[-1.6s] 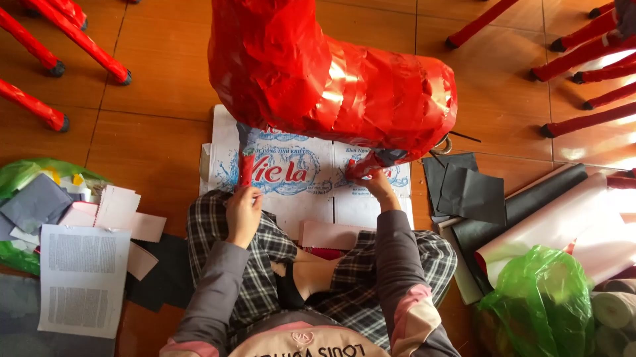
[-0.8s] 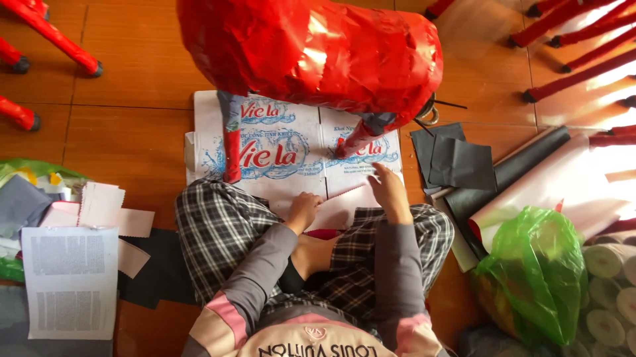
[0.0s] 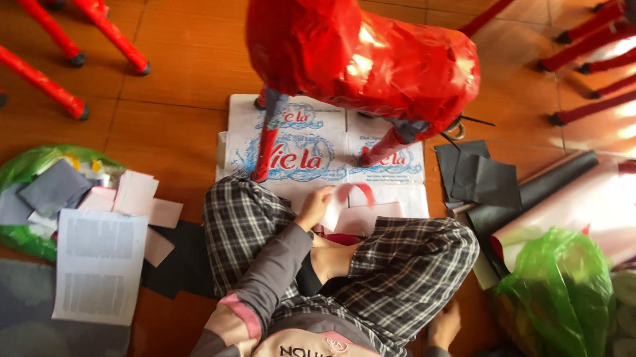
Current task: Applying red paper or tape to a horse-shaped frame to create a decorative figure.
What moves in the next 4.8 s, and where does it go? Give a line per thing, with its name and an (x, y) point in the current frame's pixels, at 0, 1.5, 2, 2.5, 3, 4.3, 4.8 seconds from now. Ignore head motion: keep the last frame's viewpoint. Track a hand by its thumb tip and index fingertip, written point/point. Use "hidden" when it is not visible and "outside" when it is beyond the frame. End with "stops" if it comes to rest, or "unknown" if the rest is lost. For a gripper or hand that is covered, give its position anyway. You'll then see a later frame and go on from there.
long red paper strip with white back: (343, 198) (323, 180) (327, 178) (333, 190) (333, 183) (324, 154) (323, 167)
thin glue brush: hidden (434, 141) (398, 190) (346, 174) (347, 165) (345, 192) (469, 135)
left hand: (329, 196)/(334, 186) (322, 196)/(317, 180) (330, 197)/(322, 183) (337, 200)/(324, 189) (336, 201)/(330, 194) (321, 154)/(325, 142) (318, 165)/(323, 149)
right hand: (438, 301)/(444, 295) (437, 141)/(430, 141) (405, 191)/(396, 189) (362, 189)/(352, 182) (363, 182)/(353, 173) (366, 217)/(361, 210) (461, 170)/(460, 158)

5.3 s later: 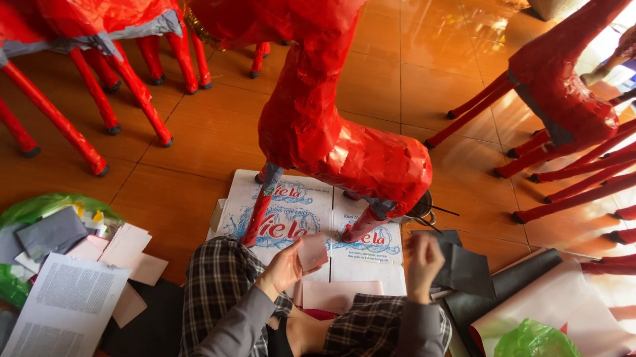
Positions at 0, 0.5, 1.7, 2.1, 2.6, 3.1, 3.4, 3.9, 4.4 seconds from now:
long red paper strip with white back: (312, 252) (305, 259) (277, 197) (293, 196) (273, 200) (254, 185) (241, 194) (274, 189) (270, 187)
left hand: (302, 235)/(315, 240) (285, 259)/(298, 268) (285, 197)/(273, 187) (279, 196)/(271, 193) (280, 198)/(270, 196) (275, 196)/(272, 178) (239, 191)/(230, 185) (270, 197)/(255, 172) (283, 186)/(269, 180)
right hand: (425, 235)/(409, 239) (298, 257)/(295, 251) (281, 187)/(285, 176) (289, 195)/(282, 205) (289, 202)/(294, 189) (263, 189)/(267, 180) (267, 186)/(280, 174) (275, 189)/(273, 192) (291, 203)/(290, 204)

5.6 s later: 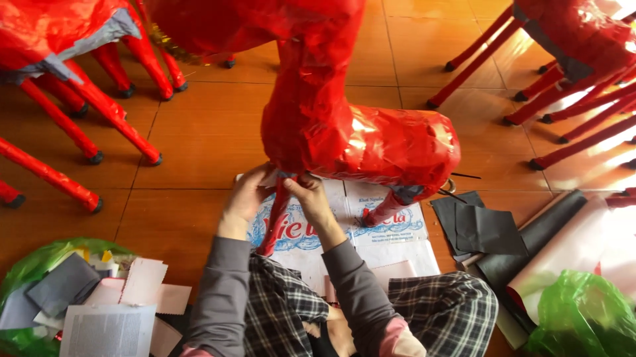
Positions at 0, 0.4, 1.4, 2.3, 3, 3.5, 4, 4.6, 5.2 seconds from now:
left hand: (272, 164)/(278, 163) (278, 166)/(280, 152) (279, 177)/(276, 177) (276, 191)/(281, 187) (281, 190)/(274, 173) (273, 204)/(269, 191) (283, 196)/(283, 192) (287, 195)/(275, 183) (286, 196)/(275, 181)
right hand: (276, 177)/(283, 185) (279, 172)/(288, 184) (281, 176)/(284, 182) (283, 183)/(290, 177) (293, 177)/(291, 190) stops

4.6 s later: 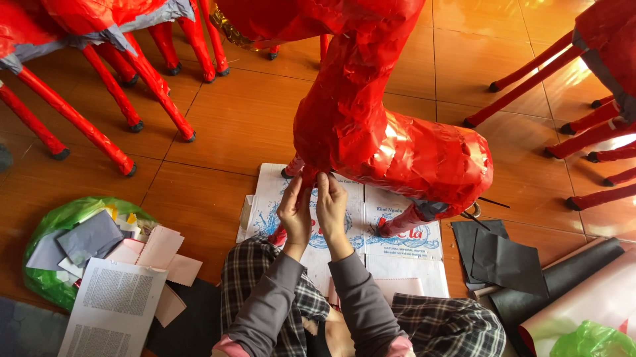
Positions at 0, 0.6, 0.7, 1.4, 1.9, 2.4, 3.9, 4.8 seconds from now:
red paper piece with white back: hidden hidden hidden hidden hidden hidden (349, 241) (335, 237)
red-handled scissors: hidden hidden hidden hidden hidden (488, 285) (452, 338) (357, 268)
left hand: (308, 188)/(300, 174) (307, 189)/(299, 172) (302, 188)/(300, 173) (313, 190)/(308, 169) (299, 179)/(284, 161) (323, 251)/(318, 238) (329, 237)/(329, 236) (319, 231)/(320, 225)
right hand: (322, 175)/(312, 186) (319, 174)/(312, 183) (318, 175)/(314, 185) (308, 186)/(307, 180) (308, 184)/(305, 174) (443, 270)/(444, 272) (429, 353)/(429, 324) (355, 259)/(345, 272)

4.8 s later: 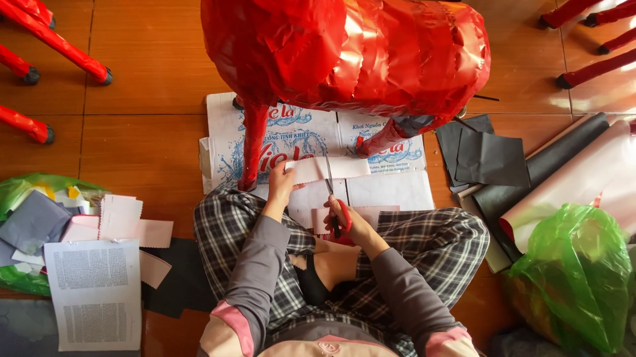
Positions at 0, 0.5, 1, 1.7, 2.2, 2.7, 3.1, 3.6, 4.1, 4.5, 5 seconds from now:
thin glue brush: (465, 124) (465, 124) (465, 124) (465, 124) (461, 108) (425, 131) (425, 124) (478, 101) (343, 196) (329, 193) (332, 194)
red paper piece with white back: (310, 170) (309, 169) (304, 172) (314, 178) (306, 177) (307, 174) (304, 171) (313, 177) (304, 180) (320, 188) (311, 183)
red-handled scissors: (335, 206) (339, 197) (338, 197) (433, 195) (440, 199) stops
left hand: (291, 168)/(292, 159) (290, 168)/(291, 159) (287, 171)/(289, 161) (308, 177)/(304, 168) (305, 181)/(303, 168) (304, 168)/(297, 160) (303, 173)/(295, 154) (305, 164)/(306, 158) (296, 164)/(285, 146) (319, 186)/(308, 152) (299, 174)/(300, 146)
right hand: (333, 194)/(326, 207) (331, 195)/(329, 202) (330, 202)/(332, 204) (434, 189)/(432, 188) (430, 117)/(436, 111) (413, 134)/(415, 124) (429, 118)/(425, 114) (466, 130)/(463, 126) (370, 217)/(360, 206) (355, 214)/(344, 204) (359, 216)/(347, 204)

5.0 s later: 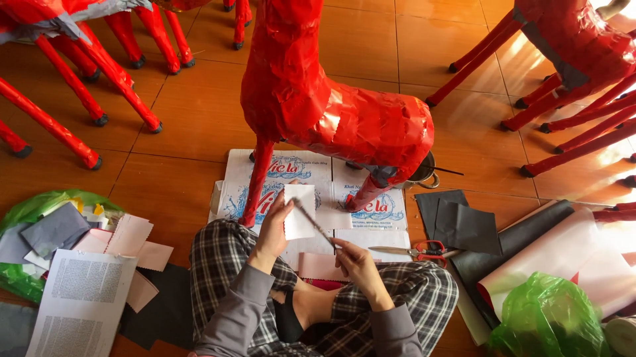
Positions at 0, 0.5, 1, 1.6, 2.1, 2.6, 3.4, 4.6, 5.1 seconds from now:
red paper horse figure: (328, 119) (328, 119) (328, 119) (328, 119) (328, 119) (328, 119) (328, 119) (273, 145) (257, 141)
long red paper strip with white back: (264, 149) (264, 149) (264, 149) (264, 149) (264, 149) (264, 149) (264, 149) (224, 140) (212, 135)
thin glue brush: (316, 225) (321, 223) (326, 229) (335, 215) (428, 188) (423, 183) (410, 182) stops
red paper piece with white back: (299, 211) (291, 196) (284, 189) (311, 215) (306, 223) (310, 227) (339, 222) (330, 213) (289, 222)
left hand: (291, 201)/(295, 182) (283, 188)/(288, 178) (268, 177)/(277, 167) (299, 203)/(304, 194) (300, 216)/(297, 205) (301, 215)/(301, 205) (281, 211)/(265, 201) (205, 184)/(187, 164) (248, 198)/(250, 191)
right hand: (338, 251)/(329, 240) (341, 250)/(334, 237) (347, 252)/(338, 242) (351, 243)/(347, 230) (419, 225)/(419, 210) (426, 190)/(439, 173) (348, 222)/(352, 219) (330, 212)/(328, 207) (297, 209)/(295, 216)

